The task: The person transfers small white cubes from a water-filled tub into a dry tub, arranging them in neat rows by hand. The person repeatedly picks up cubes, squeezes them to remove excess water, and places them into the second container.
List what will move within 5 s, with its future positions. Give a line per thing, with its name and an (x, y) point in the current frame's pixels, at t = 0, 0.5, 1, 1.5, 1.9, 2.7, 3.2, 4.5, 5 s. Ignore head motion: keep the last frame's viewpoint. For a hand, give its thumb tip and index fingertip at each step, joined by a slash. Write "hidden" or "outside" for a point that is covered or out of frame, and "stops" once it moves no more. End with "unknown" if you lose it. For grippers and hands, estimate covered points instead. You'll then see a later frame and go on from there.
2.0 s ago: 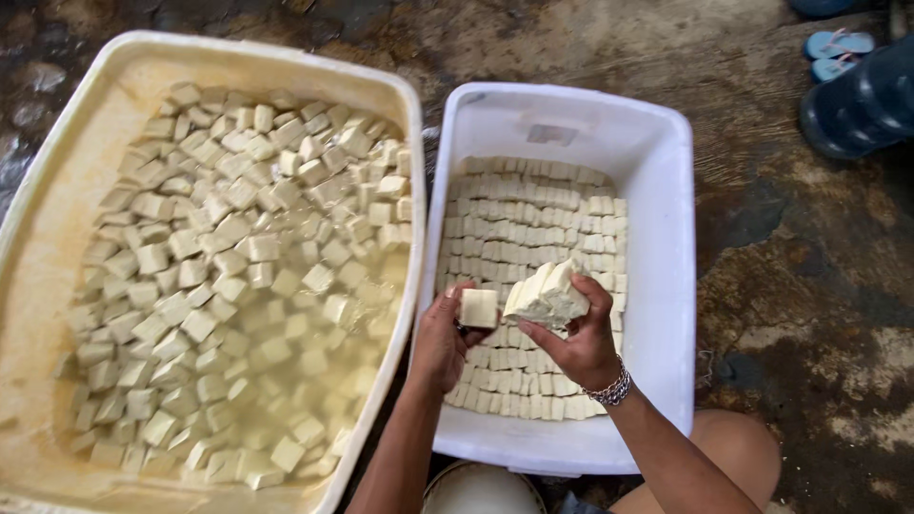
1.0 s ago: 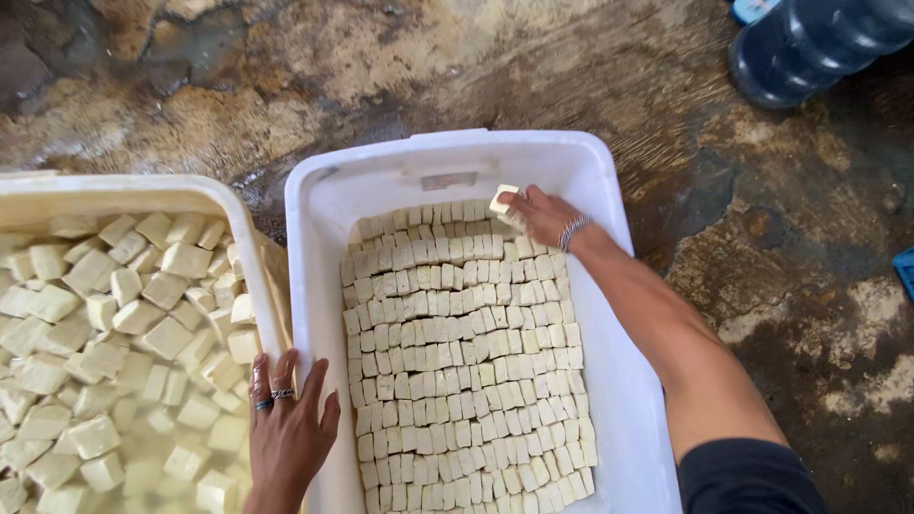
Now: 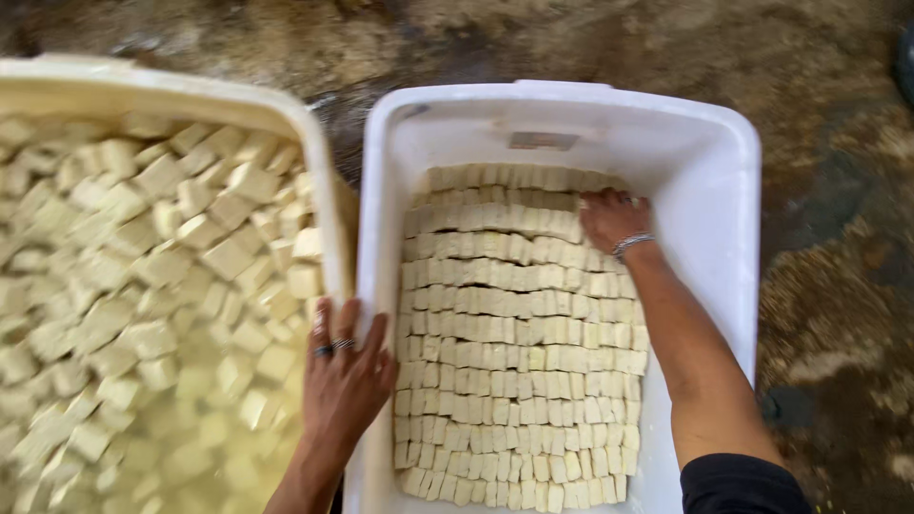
stack of white tofu cubes: hidden hidden hidden hidden (297, 297) (244, 354) (227, 356) (291, 393) (264, 388)
left hand: (381, 351)/(381, 312) (402, 319)/(392, 288) outside/(126, 497) (92, 487)/(108, 458) (61, 494)/(85, 462) (2, 513)/(31, 477) (0, 512)/(23, 480) outside/(13, 488) (16, 512)/(30, 482)
right hand: (580, 212)/(583, 191) (442, 198)/(435, 190) (353, 201)/(349, 181) (344, 240)/(323, 216) (298, 310)/(292, 281) (272, 368)/(226, 355) (263, 373)/(204, 354) (318, 388)/(282, 405) (292, 393)/(242, 398)

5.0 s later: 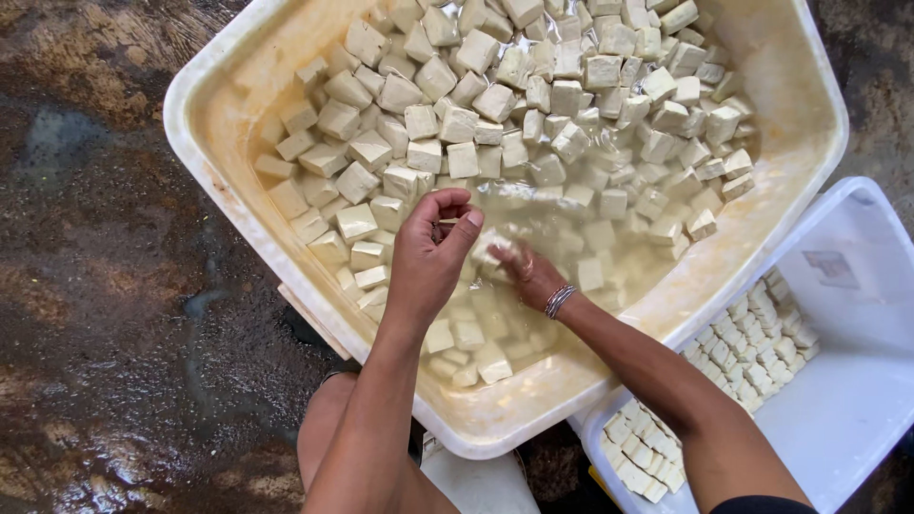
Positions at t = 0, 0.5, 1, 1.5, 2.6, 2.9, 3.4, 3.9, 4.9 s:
stack of white tofu cubes: (496, 250) (537, 228) (656, 376) (698, 446) (740, 494) (717, 471) (708, 428) (780, 311) (713, 289)
left hand: (477, 215)/(471, 196) (477, 221)/(489, 227) (621, 350)/(624, 331) (663, 410)/(655, 397) (705, 456)/(723, 470) (679, 442)/(693, 450) (666, 405)/(629, 393) (599, 366)/(616, 326) (620, 380)/(624, 344)
right hand: (503, 270)/(483, 243) (506, 266)/(574, 205) (693, 420)/(715, 396) (693, 489)/(768, 501) (692, 497)/outside (676, 479)/(774, 496) (687, 432)/(738, 426) (752, 322)/(806, 309) (715, 283)/(709, 278)

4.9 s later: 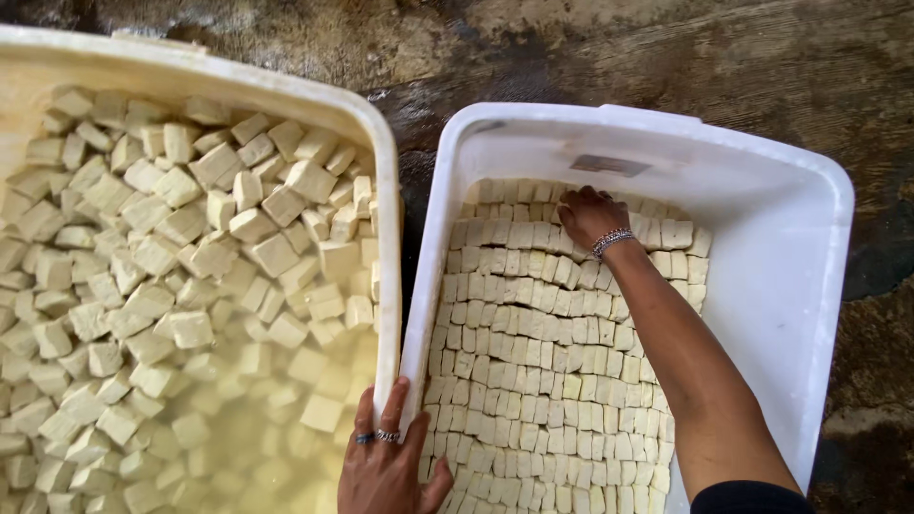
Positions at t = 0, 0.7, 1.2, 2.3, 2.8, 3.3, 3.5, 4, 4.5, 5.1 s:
stack of white tofu cubes: hidden hidden hidden (374, 340) (366, 339) (324, 340) (336, 342) (313, 359) (223, 360) (214, 356)
left hand: (436, 459)/(423, 412) (438, 433)/(429, 403) outside outside/(85, 488) outside/(54, 493) outside/(16, 504) outside outside outside (73, 474)/(93, 451)
right hand: (561, 214)/(562, 207) (377, 263)/(367, 253) (378, 256)/(362, 237) (391, 356)/(366, 326) (386, 362)/(357, 325) (333, 364)/(320, 322) (344, 375)/(326, 336) (312, 378)/(305, 324) (227, 389)/(201, 342) (189, 383)/(239, 308)

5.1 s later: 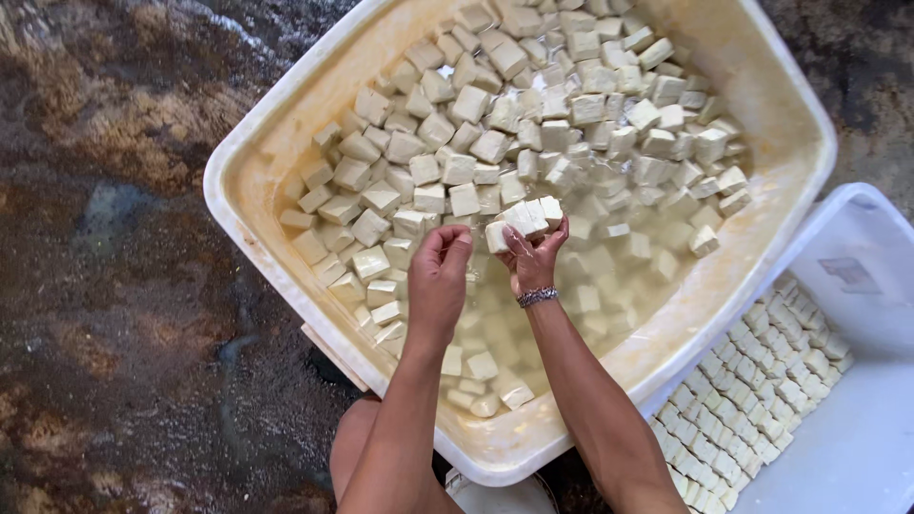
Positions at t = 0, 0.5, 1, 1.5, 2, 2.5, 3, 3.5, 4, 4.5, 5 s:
stack of white tofu cubes: (523, 223) (645, 355) (726, 435) (721, 428) (781, 271) (712, 277) (699, 280) hidden hidden hidden hidden
left hand: (467, 237)/(469, 230) (600, 338)/(623, 332) (662, 400)/(679, 401) (700, 425)/(685, 419) (654, 362)/(676, 318) (647, 375)/(671, 329) (655, 377)/(675, 330) (677, 369)/(703, 321) (610, 436)/(605, 383) (627, 427)/(620, 375) (633, 426)/(622, 374)
right hand: (504, 229)/(561, 204) (613, 381)/(679, 354) (703, 463)/(790, 445) (696, 440)/(755, 418) (757, 299)/(790, 265) (736, 296)/(704, 265) (700, 280)/(699, 264) (722, 255)/(713, 245) (598, 250)/(620, 249) (584, 259)/(608, 237) (585, 254)/(581, 230)

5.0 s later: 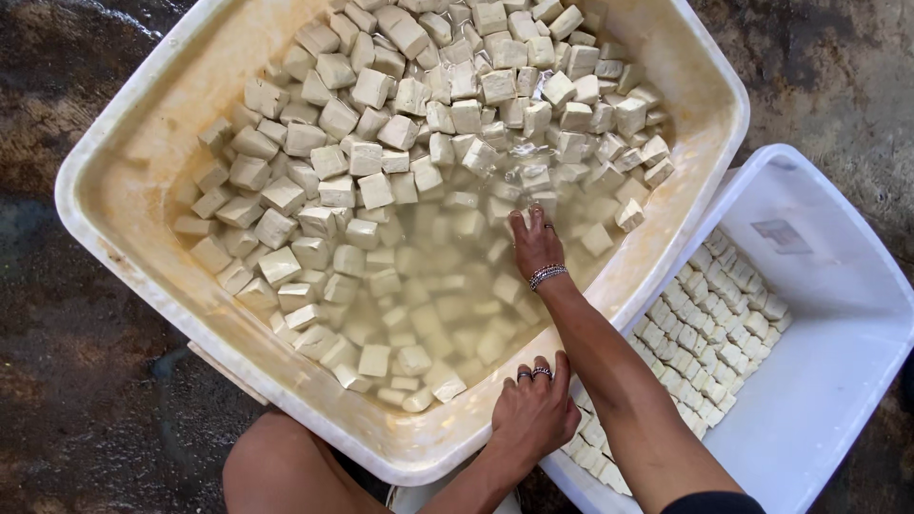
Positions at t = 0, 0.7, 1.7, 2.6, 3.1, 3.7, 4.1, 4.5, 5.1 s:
stack of white tofu cubes: (524, 220) (621, 371) (674, 366) (621, 226) hidden hidden hidden hidden hidden
left hand: (567, 405)/(555, 354) (591, 352)/(609, 338) (653, 375)/(638, 332) (567, 376)/(582, 319) (576, 376)/(586, 318) (571, 374)/(583, 320) (567, 371)/(580, 318) (568, 371)/(581, 317) (612, 362)/(615, 306)
right hand: (520, 234)/(513, 210) (612, 410)/(647, 381) (658, 375)/(686, 351) (629, 241)/(615, 222) (641, 226)/(639, 214) (658, 242)/(654, 251) (680, 262)/(672, 277) (724, 291)/(720, 304) (661, 216)/(656, 212)

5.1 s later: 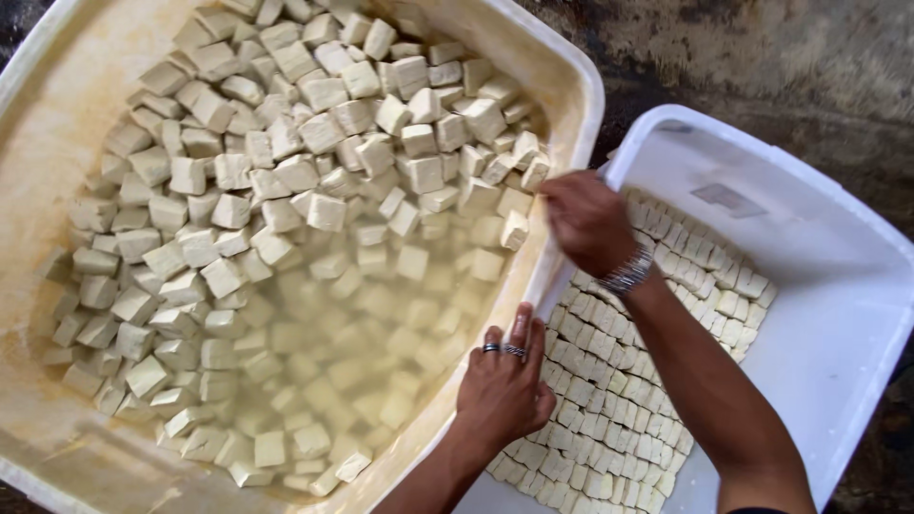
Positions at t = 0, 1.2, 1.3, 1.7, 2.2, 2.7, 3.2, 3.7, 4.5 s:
stack of white tofu cubes: hidden (434, 242) (435, 233) (440, 196) (397, 193) (375, 228) (379, 230) (386, 248) outside
left hand: (536, 387)/(530, 321) (578, 352)/(576, 290) (560, 340)/(574, 286) (588, 372)/(577, 313) (586, 360)/(578, 301) (527, 306)/(560, 284) (576, 355)/(572, 293) (573, 331)/(570, 287) (467, 488)/(501, 469)
right hand: (558, 207)/(553, 204) (434, 255)/(421, 218) (436, 255)/(417, 216) (439, 213)/(443, 183) (398, 206)/(395, 176) (380, 246)/(364, 206) (374, 249)/(370, 204) (373, 271)/(381, 203) outside

